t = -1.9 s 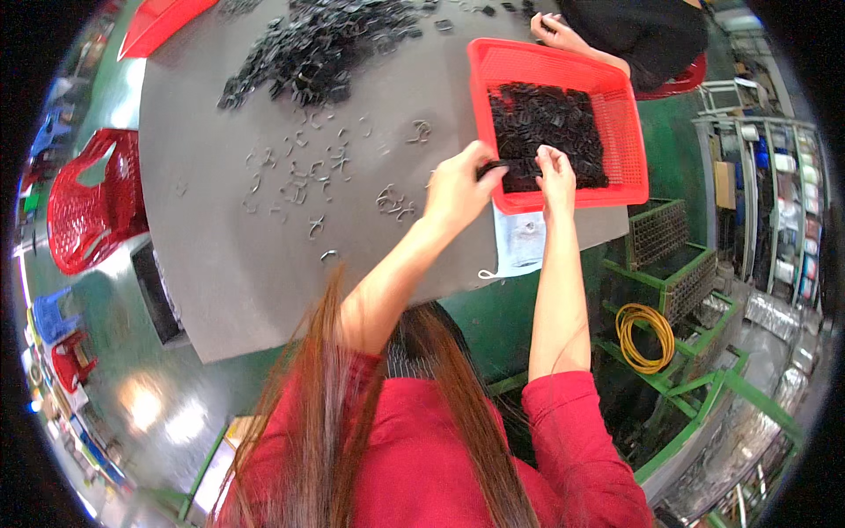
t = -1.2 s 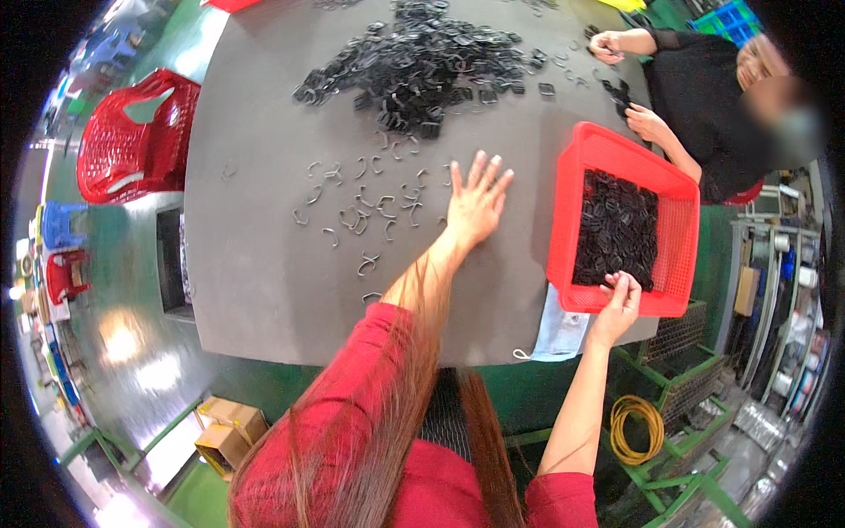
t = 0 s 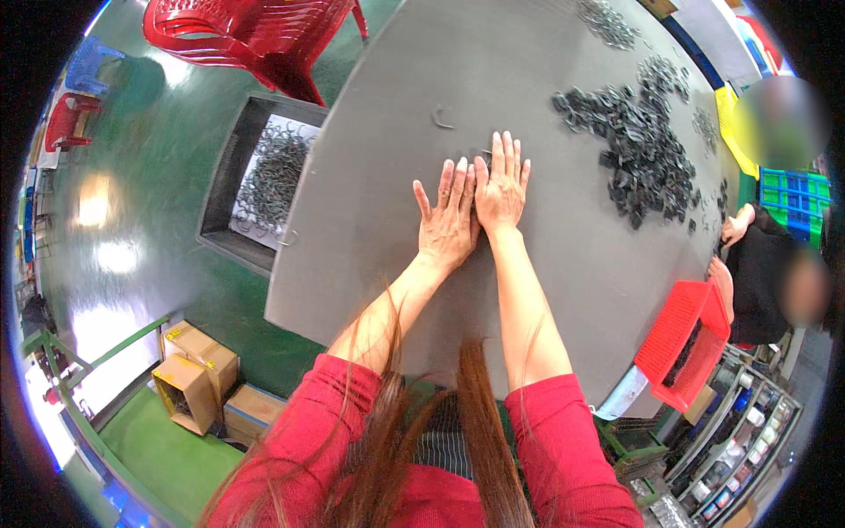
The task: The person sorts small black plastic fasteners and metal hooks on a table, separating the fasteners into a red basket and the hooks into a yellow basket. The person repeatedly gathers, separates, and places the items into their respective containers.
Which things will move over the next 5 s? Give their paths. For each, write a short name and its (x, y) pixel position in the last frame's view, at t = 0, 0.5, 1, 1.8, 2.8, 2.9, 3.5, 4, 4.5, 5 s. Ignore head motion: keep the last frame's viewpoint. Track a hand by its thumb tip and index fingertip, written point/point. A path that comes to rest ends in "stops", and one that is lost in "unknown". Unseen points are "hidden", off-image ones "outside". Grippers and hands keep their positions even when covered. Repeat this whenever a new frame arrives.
small bunch of metal hooks: (473, 182) (276, 156) (284, 138) hidden hidden hidden hidden hidden hidden hidden
pile of metal hooks: (607, 22) (607, 22) (607, 22) (579, 37) (486, 82) (474, 86) (457, 125) (452, 133) (371, 192) (271, 175)
left hand: (475, 215)/(469, 172) (288, 209)/(265, 180) (459, 80)/(454, 49) (473, 87)/(470, 55) (470, 70)/(455, 42) (468, 66)/(453, 39) (424, 96)/(411, 72) (456, 95)/(461, 75) (349, 169)/(354, 149) (306, 231)/(300, 201)

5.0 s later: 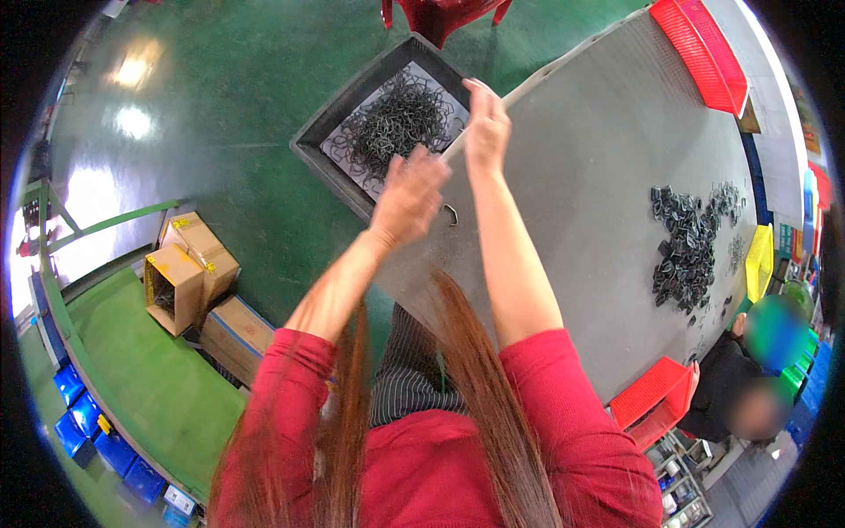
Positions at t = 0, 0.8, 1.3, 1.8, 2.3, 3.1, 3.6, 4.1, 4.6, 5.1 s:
scoop of black fasteners and hooks: hidden (665, 278) (651, 280) (611, 315) (606, 319) (612, 313) stops
handful of black plastic fasteners: hidden hidden hidden hidden (609, 383) (676, 363) (620, 352) (646, 327) (608, 357) (601, 393)
left hand: (436, 196)/(447, 168) (646, 184)/(651, 154) (663, 276)/(665, 257) (613, 288)/(616, 279) (616, 317)/(619, 313) (699, 307)/(696, 299) (634, 338)/(649, 332) (613, 337)/(626, 328) (632, 344)/(625, 342) (627, 357)/(636, 347)
right hand: (482, 90)/(469, 82) (629, 292)/(663, 304) (647, 282)/(671, 285) (622, 353)/(626, 352) (610, 377)/(609, 373) (672, 360)/(679, 351) (615, 352)/(626, 349) (644, 325)/(643, 332) (609, 354)/(611, 358) (606, 390)/(604, 383)

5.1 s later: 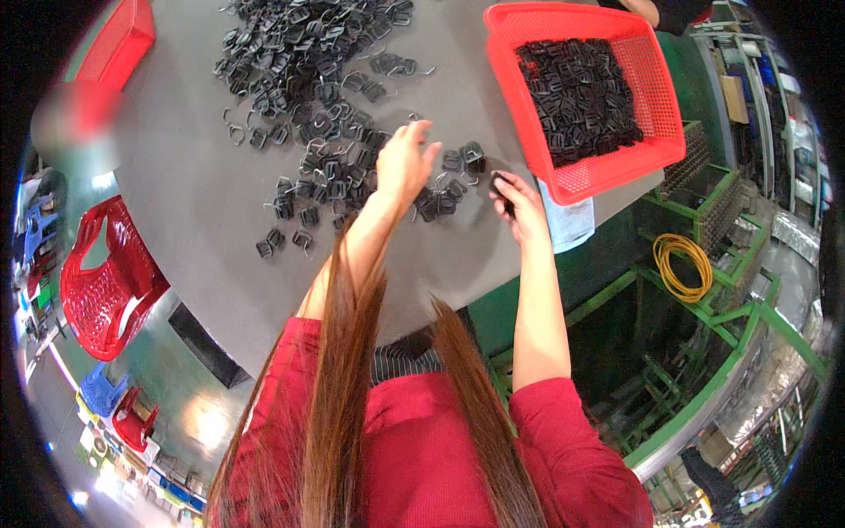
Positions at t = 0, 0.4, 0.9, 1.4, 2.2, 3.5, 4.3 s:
handful of black plastic fasteners: (502, 189) (503, 171) (441, 240) (559, 324) hidden (458, 157) (426, 132)
handful of black plastic fasteners: (417, 155) (437, 142) (338, 200) hidden hidden (326, 195) (349, 159)
left hand: (438, 147)/(427, 126) (441, 140)/(433, 139) (355, 178)/(366, 171) (359, 174)/(358, 189) (399, 184)/(381, 175) (339, 188)/(323, 192) (365, 153)/(346, 157)
right hand: (498, 181)/(493, 175) (493, 159)/(490, 156) (437, 234)/(426, 236) (574, 306)/(565, 303) (462, 222)/(465, 214) (433, 141)/(441, 144) (420, 143)/(432, 128)

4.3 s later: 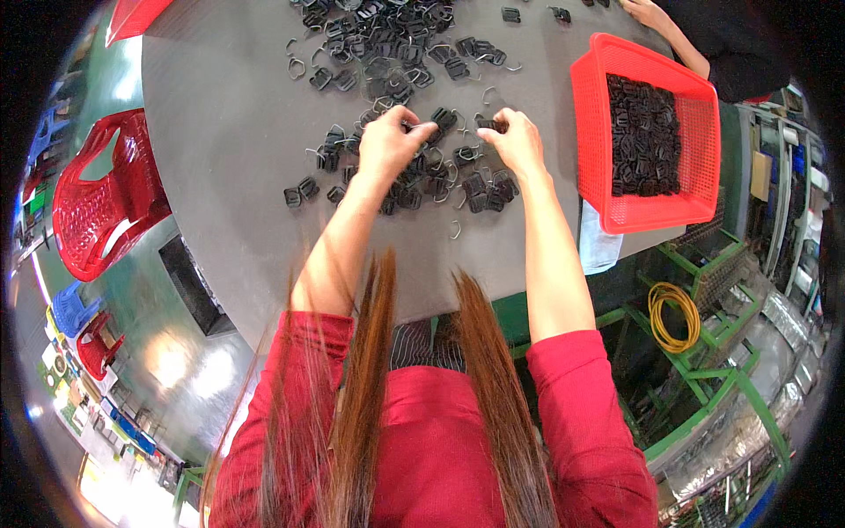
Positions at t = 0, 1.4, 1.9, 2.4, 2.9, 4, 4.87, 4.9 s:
handful of black plastic fasteners: (491, 125) hidden (524, 178) (498, 189) hidden (473, 183) (435, 174) (435, 174)
handful of black plastic fasteners: (412, 129) hidden (428, 186) (441, 211) (416, 246) (363, 193) (375, 206) (383, 206)
left hand: (431, 128)/(409, 126) (460, 161)/(440, 143) (435, 160)/(437, 162) (453, 197)/(451, 196) (427, 241)/(429, 236) (387, 187)/(368, 184) (394, 195)/(384, 200) (401, 196)/(385, 201)
right hand: (483, 134)/(498, 124) (522, 195)/(528, 185) (525, 177)/(523, 166) (494, 192)/(506, 178) (422, 184)/(433, 164) (443, 169)/(449, 168) (430, 186)/(443, 166) (428, 184)/(442, 165)

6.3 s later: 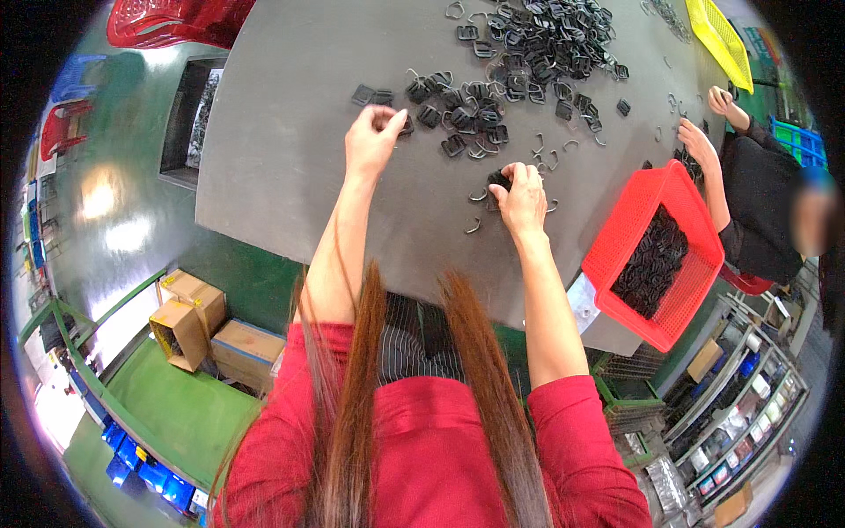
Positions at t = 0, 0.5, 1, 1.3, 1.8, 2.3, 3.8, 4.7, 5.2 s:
handful of black plastic fasteners: (500, 182) (462, 141) (439, 125) (437, 128) (421, 99) hidden (523, 160) (462, 129) (449, 153)
handful of black plastic fasteners: hidden (376, 101) (339, 103) (301, 98) (381, 109) (272, 130) (447, 125) (410, 113) (392, 153)
left hand: (404, 119)/(394, 120) (389, 90)/(380, 92) (343, 104)/(332, 107) (301, 83)/(312, 88) (392, 113)/(373, 104) (265, 104)/(279, 108) (458, 131)/(443, 114) (423, 110)/(409, 101) (412, 127)/(413, 136)
right hand: (492, 189)/(508, 172) (469, 132)/(468, 132) (427, 132)/(447, 115) (430, 129)/(431, 126) (413, 108)/(428, 95) (324, 96)/(350, 83) (525, 163)/(531, 167) (454, 127)/(472, 122) (444, 161)/(462, 149)

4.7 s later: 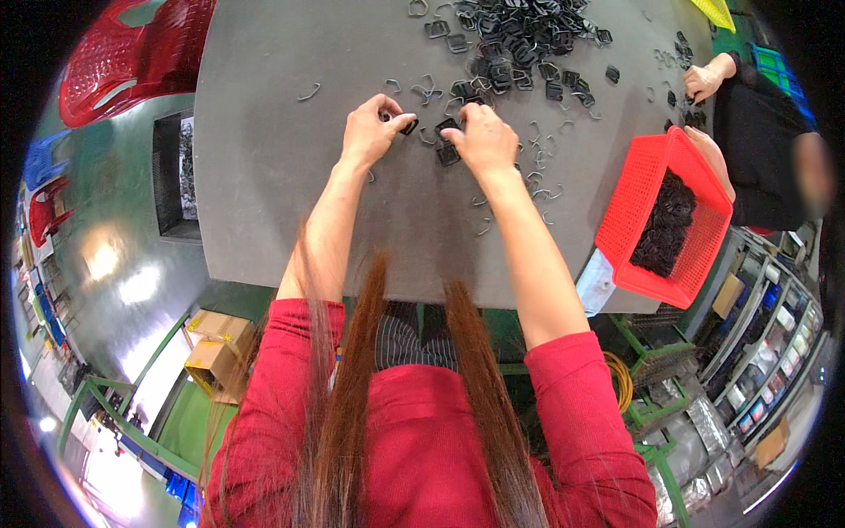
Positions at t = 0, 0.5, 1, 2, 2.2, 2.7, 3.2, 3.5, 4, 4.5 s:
handful of black plastic fasteners: (456, 131) (447, 156) (651, 253) hidden hidden hidden hidden hidden hidden hidden
handful of black plastic fasteners: (399, 124) (390, 171) (646, 240) hidden hidden hidden hidden hidden hidden hidden
few black plastic fasteners: hidden hidden hidden (518, 128) (529, 131) (539, 150) (536, 109) (534, 114) (552, 161) (523, 187)
few black plastic fasteners: hidden hidden hidden hidden hidden (448, 82) (477, 76) (486, 94) (414, 80) (408, 131)
left hand: (411, 119)/(395, 111) (405, 140)/(408, 148) (659, 225)/(647, 218) (431, 93)/(440, 72) (507, 99)/(511, 74) (450, 87)/(454, 84) (494, 62)/(489, 71) (498, 101)/(480, 93) (432, 51)/(434, 63) (422, 111)/(418, 117)
right hand: (447, 130)/(464, 121) (444, 165)/(458, 148) (647, 247)/(653, 246) (506, 131)/(507, 128) (523, 137)/(523, 129) (538, 144)/(543, 143) (525, 104)/(532, 109) (524, 93)/(530, 93) (548, 134)/(540, 139) (507, 167)/(504, 172)

